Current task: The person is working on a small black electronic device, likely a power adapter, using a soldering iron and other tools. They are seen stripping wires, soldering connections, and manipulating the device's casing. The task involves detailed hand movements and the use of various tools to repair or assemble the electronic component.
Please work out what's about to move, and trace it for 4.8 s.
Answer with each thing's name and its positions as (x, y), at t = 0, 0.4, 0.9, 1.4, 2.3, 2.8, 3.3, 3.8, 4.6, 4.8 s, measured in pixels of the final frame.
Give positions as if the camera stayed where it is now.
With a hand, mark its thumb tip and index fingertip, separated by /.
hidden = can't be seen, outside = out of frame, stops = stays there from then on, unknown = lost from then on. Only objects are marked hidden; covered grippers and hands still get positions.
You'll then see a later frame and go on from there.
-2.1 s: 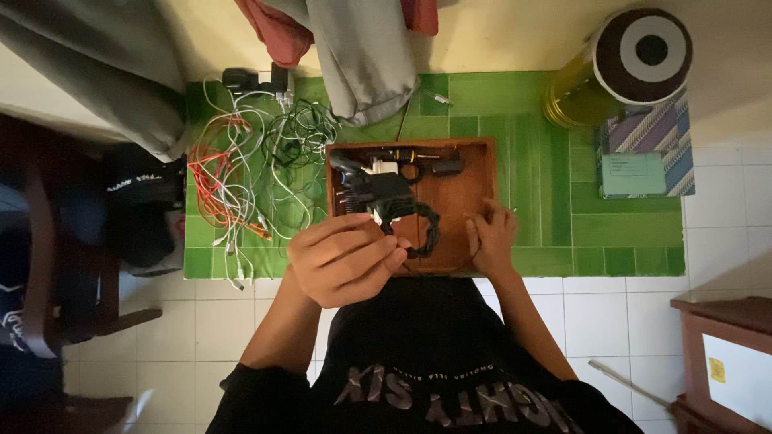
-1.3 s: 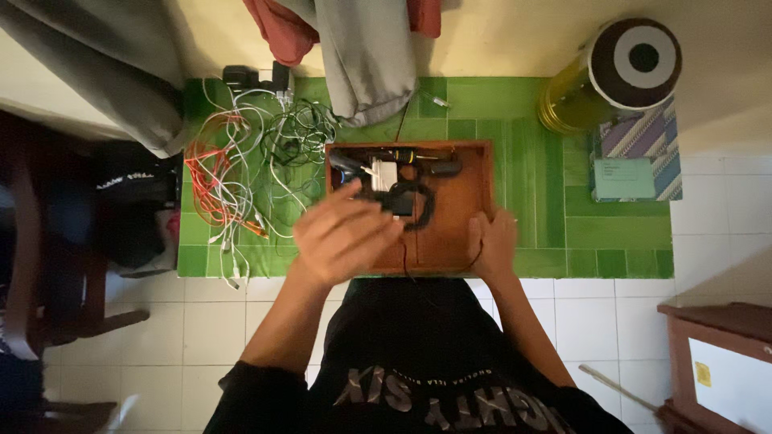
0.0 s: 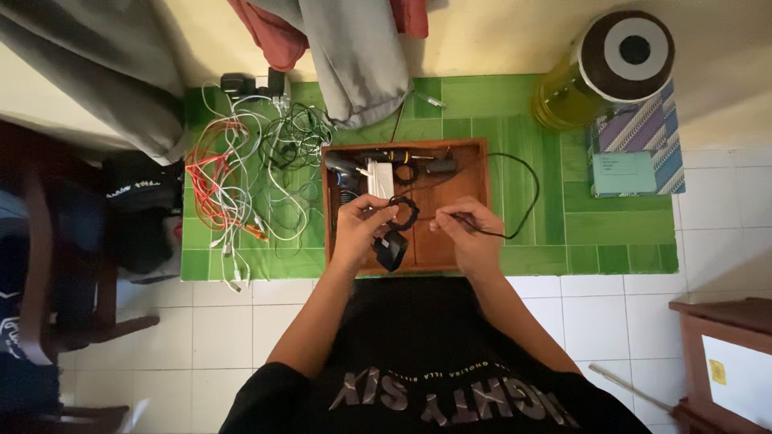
black power adapter with coiled cable: (393, 237) (404, 242) (394, 227) (363, 215) (377, 228) (378, 229) (384, 232) (385, 235) (396, 243) (399, 242)
left hand: (393, 209)/(389, 208) (404, 218)/(401, 214) (393, 200)/(392, 195) (358, 185)/(358, 180) (375, 201)/(375, 192) (376, 201)/(378, 193) (376, 194)/(392, 184) (385, 198)/(396, 190) (399, 220)/(408, 217) (396, 218)/(406, 213)
right hand: (440, 217)/(443, 213) (422, 219)/(428, 201) (429, 225)/(425, 218) (435, 230)/(442, 231) (412, 221)/(412, 218) (434, 204)/(434, 204) (437, 208)/(436, 206) (439, 207)/(440, 207) (435, 207)/(438, 204) (427, 210)/(428, 207)

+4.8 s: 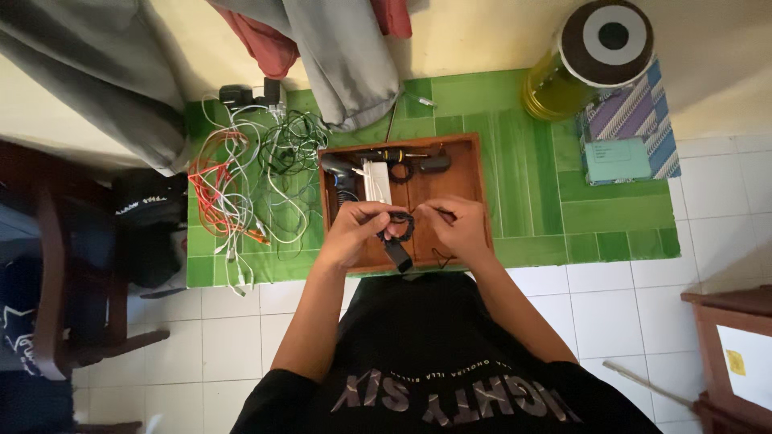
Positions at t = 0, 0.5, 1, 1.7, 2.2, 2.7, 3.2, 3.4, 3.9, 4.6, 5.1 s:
black power adapter with coiled cable: (397, 241) (395, 246) (386, 254) (356, 227) (336, 212) (382, 212) (402, 217) (402, 219) (412, 229) (421, 239) (405, 241)
left hand: (392, 217)/(402, 212) (393, 221)/(401, 201) (399, 227)/(405, 229) (332, 204)/(338, 199) (297, 193)/(299, 188) (355, 192)/(353, 184) (386, 201)/(387, 192) (388, 203)/(389, 193) (402, 211)/(403, 202) (401, 210)/(404, 202) (375, 205)/(378, 196)
right hand: (424, 208)/(424, 205) (433, 197)/(435, 193) (430, 208)/(438, 206) (463, 222)/(465, 224) (460, 236)/(463, 231) (434, 214)/(435, 209) (412, 213)/(417, 205) (409, 213)/(412, 207) (409, 214)/(412, 202) (426, 212)/(422, 210) (429, 208)/(440, 212)

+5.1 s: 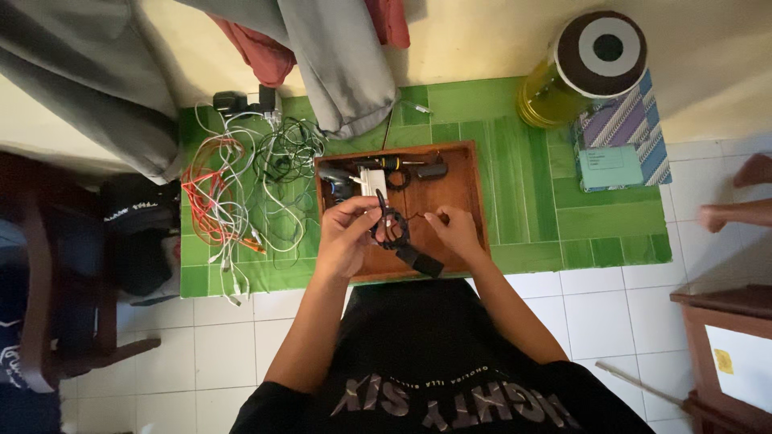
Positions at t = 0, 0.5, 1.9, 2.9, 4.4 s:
black power adapter with coiled cable: (404, 248) (403, 248) (415, 243) (422, 247) (416, 257)
left hand: (376, 212)/(379, 203) (378, 217)/(382, 208) (398, 218)/(406, 210) (408, 224)/(416, 217) (407, 229)/(413, 232)
right hand: (427, 215)/(437, 219) (424, 231)/(427, 222) (418, 231)/(413, 226) (411, 235)/(414, 228) (451, 214)/(458, 207)

